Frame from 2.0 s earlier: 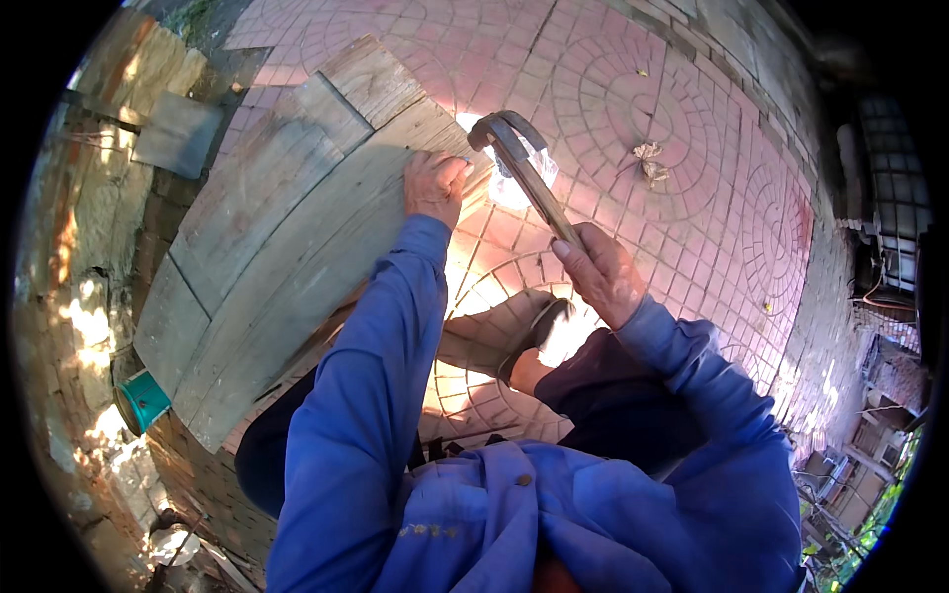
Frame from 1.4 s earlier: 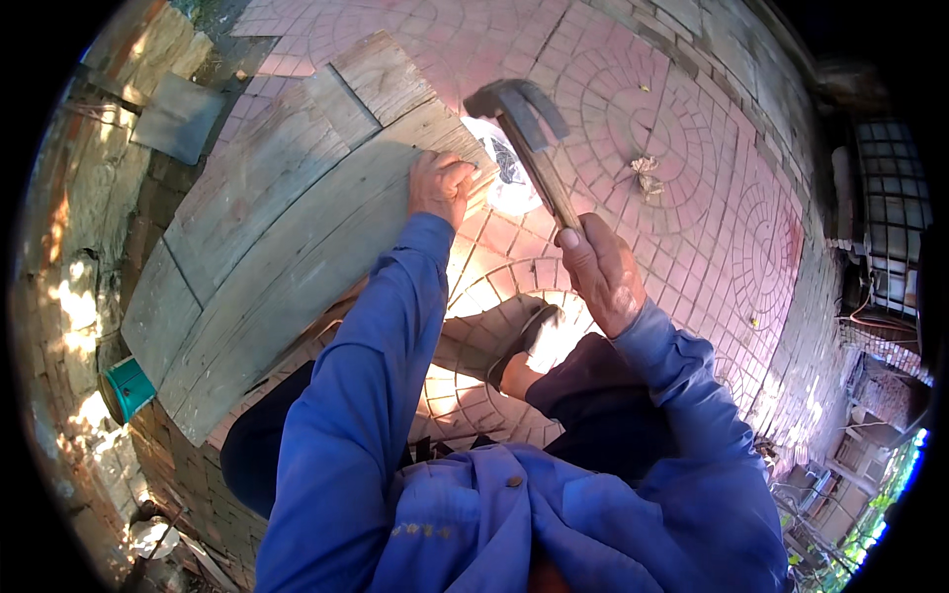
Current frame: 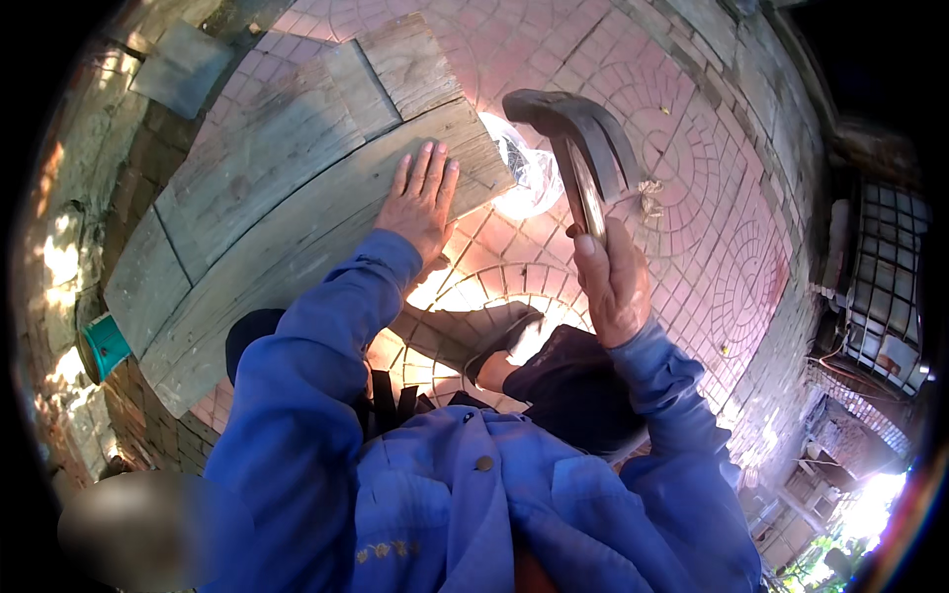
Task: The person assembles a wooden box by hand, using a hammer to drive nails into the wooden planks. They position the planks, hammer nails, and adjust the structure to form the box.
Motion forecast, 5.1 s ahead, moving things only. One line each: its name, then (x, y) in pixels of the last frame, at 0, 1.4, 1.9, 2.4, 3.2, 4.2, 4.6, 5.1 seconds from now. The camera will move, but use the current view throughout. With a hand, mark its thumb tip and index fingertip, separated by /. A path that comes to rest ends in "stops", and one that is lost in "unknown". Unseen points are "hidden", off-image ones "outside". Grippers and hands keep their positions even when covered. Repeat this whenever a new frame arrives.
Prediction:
claw hammer with wooden handle: (581, 181) (499, 272) (515, 270) (516, 276) (539, 225) (732, 161) (606, 143) (571, 185)
right hand: (580, 240)/(584, 237) (517, 255)/(500, 272) (525, 253)/(505, 273) (531, 260)/(511, 275) (541, 270)/(552, 277) (684, 221)/(625, 236) (614, 199)/(594, 233) (579, 232)/(571, 256)

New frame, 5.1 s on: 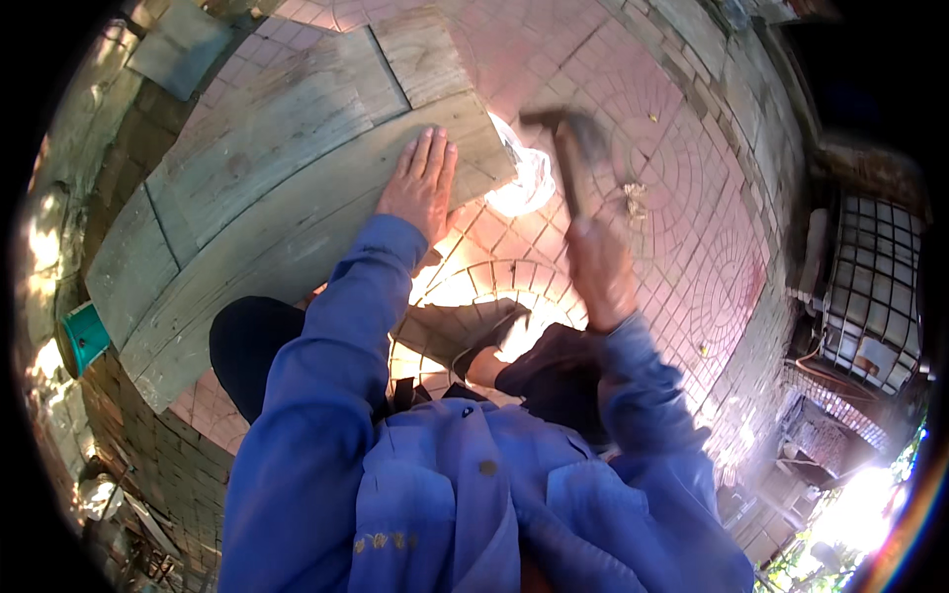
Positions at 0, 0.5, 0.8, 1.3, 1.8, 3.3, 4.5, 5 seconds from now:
claw hammer with wooden handle: (575, 178) (557, 208) (773, 274) (720, 199) (547, 234) (446, 334) (450, 248) (461, 246)
left hand: (460, 207)/(452, 146) (460, 213)/(452, 154) (454, 205)/(443, 145) (453, 205)/(443, 143) (462, 201)/(451, 137) (182, 400)/(181, 404) (151, 366)/(131, 375) (140, 363)/(135, 368)
right hand: (583, 222)/(573, 245) (557, 247)/(556, 265) (750, 289)/(671, 253) (665, 237)/(626, 233) (551, 263)/(565, 271) (482, 336)/(487, 326) (419, 287)/(429, 290) (469, 295)/(483, 284)

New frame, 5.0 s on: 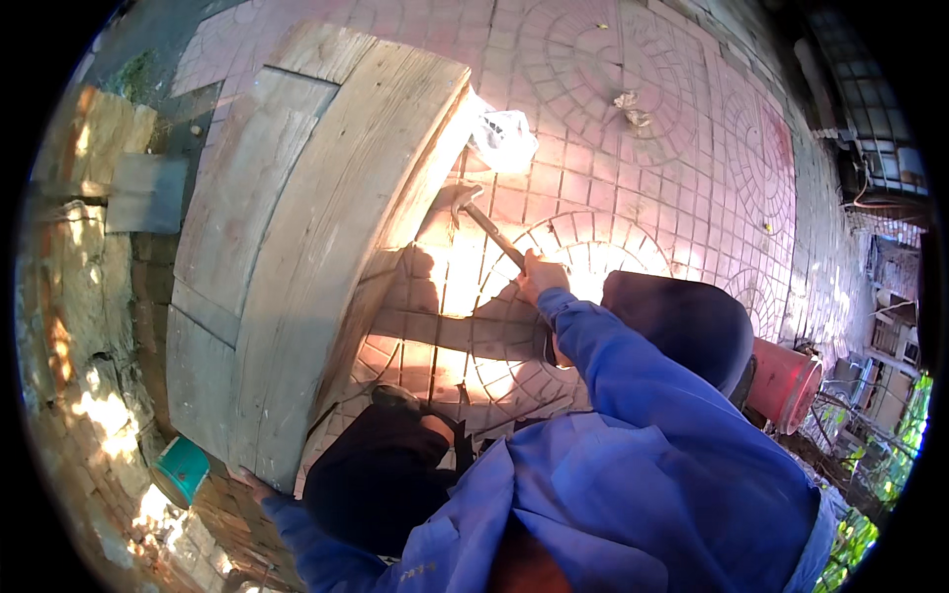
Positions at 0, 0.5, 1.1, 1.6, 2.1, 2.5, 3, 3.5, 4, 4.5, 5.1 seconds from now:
wooden plank box: (304, 252) (312, 239) (306, 252) (309, 254) (300, 249) (294, 241) (286, 245) (324, 263) (325, 249) (333, 243) (341, 204)
clear plastic bag of nails: (503, 141) (505, 139) (579, 152) (589, 165) (589, 165) (589, 165) (589, 165) (589, 165) (589, 165) (589, 165) (570, 153)
left hand: (238, 466)/(237, 472) (235, 464)/(245, 469) (230, 461)/(245, 465) (241, 456)/(256, 463) (304, 382)/(310, 381) (226, 376)/(240, 378) (196, 321)/(193, 331) (235, 336)/(228, 348) (259, 328)/(223, 322) (321, 321)/(281, 311) (312, 334)/(281, 318)
right hand: (522, 274)/(532, 258) (532, 155)/(534, 161) (576, 173)/(577, 165) (414, 150)/(437, 146) (455, 77)/(447, 96) (369, 390)/(383, 391) (347, 370)/(358, 374) (403, 368)/(413, 368) (392, 367)/(405, 366) (387, 381)/(396, 383) (602, 144)/(595, 140)

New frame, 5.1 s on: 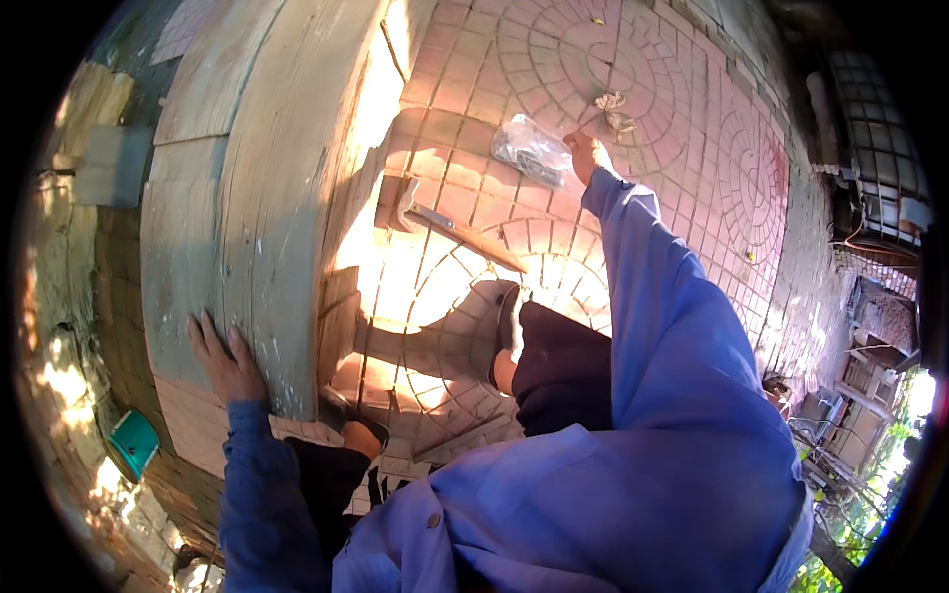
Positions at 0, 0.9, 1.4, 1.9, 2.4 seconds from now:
clear plastic bag of nails: (535, 151) (536, 172) (536, 173) (538, 173) (591, 194)
right hand: (574, 145)/(567, 139) (551, 178)/(552, 175) (556, 170)/(552, 172) (555, 169)/(550, 169) (483, 191)/(477, 186)

